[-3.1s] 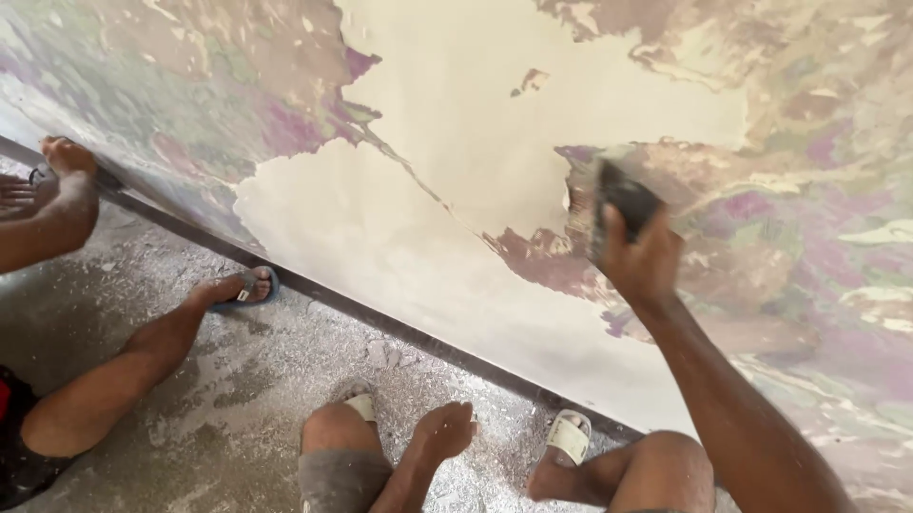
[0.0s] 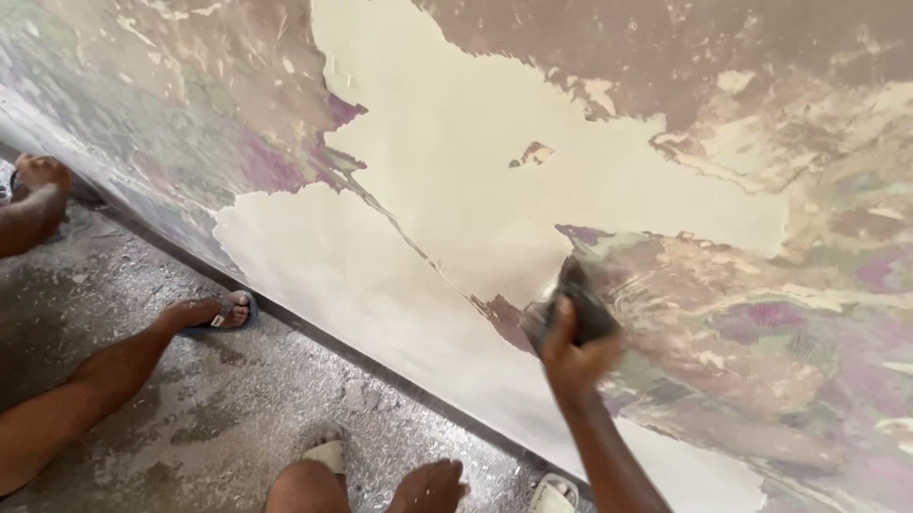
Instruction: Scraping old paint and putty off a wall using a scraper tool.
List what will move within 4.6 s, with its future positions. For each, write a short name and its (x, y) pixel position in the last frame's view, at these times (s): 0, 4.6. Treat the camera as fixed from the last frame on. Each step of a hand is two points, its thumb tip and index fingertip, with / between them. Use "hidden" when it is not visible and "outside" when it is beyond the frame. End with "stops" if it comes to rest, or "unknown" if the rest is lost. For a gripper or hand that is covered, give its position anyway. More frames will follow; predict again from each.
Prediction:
dark metal scraper blade: (568, 305) outside
right hand: (571, 306)/(593, 301) outside

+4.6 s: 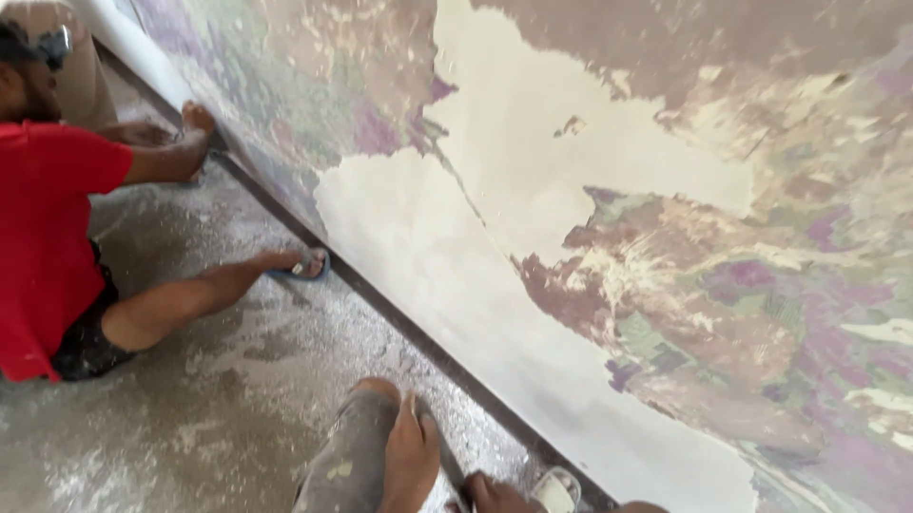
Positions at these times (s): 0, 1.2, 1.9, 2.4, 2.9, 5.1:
dark metal scraper blade: (444, 456) (508, 338) (500, 327) (488, 367) (491, 314) (507, 292)
left hand: (424, 416)/(409, 392) (321, 464)/(310, 450) (337, 451)/(329, 435) (328, 458)/(327, 448) (322, 451)/(324, 443) (339, 454)/(336, 438)
right hand: (453, 507)/(469, 492) (542, 353)/(548, 348) (534, 344)/(534, 334) (529, 342)/(535, 343) (535, 343)/(537, 338) (529, 326)/(543, 329)

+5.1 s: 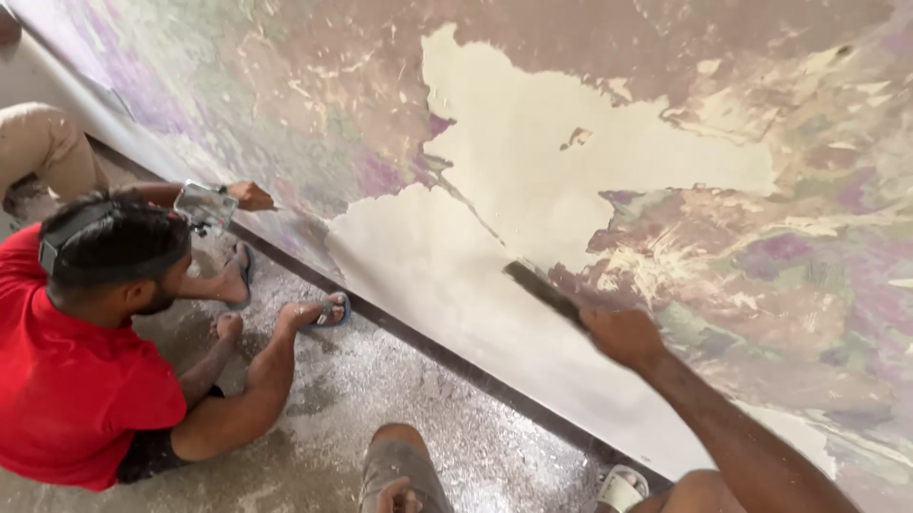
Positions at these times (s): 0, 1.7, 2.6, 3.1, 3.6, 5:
dark metal scraper blade: (549, 296) (494, 443) (506, 468) (528, 459) (535, 329) (527, 355)
left hand: (407, 484)/(402, 469) (408, 473)/(406, 466) (484, 460)/(476, 444) (452, 445)/(447, 418) unknown
right hand: (578, 326)/(592, 327) (519, 477)/(545, 502) (516, 499)/outside (531, 477)/(534, 464) (554, 342)/(547, 332) (533, 324)/(537, 319)

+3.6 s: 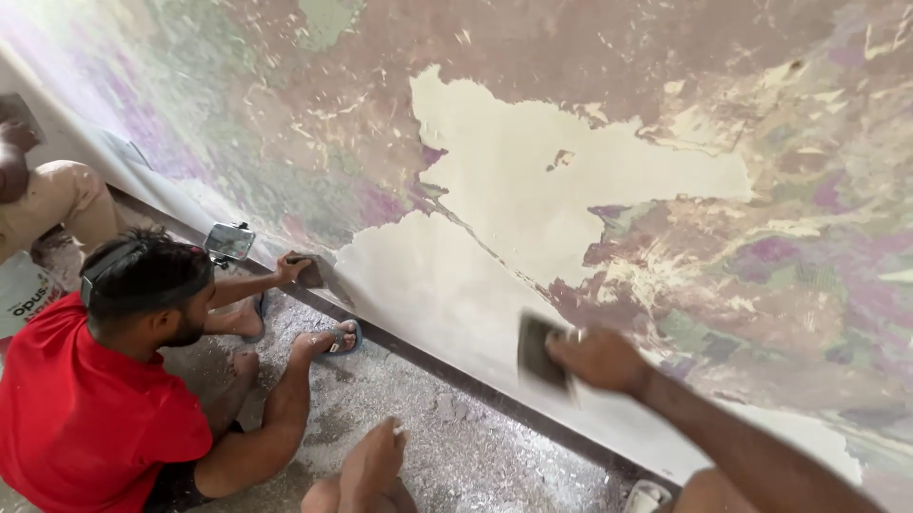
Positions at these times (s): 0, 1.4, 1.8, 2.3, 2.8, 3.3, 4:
dark metal scraper blade: (544, 353) (538, 380) (537, 316) (530, 310) (552, 326) (530, 354) (498, 313)
right hand: (563, 365)/(556, 355) (541, 349)/(544, 343) (548, 333)/(552, 330) (547, 332)/(546, 319) (549, 327)/(540, 310) (530, 332)/(522, 310) (522, 321)/(524, 315)

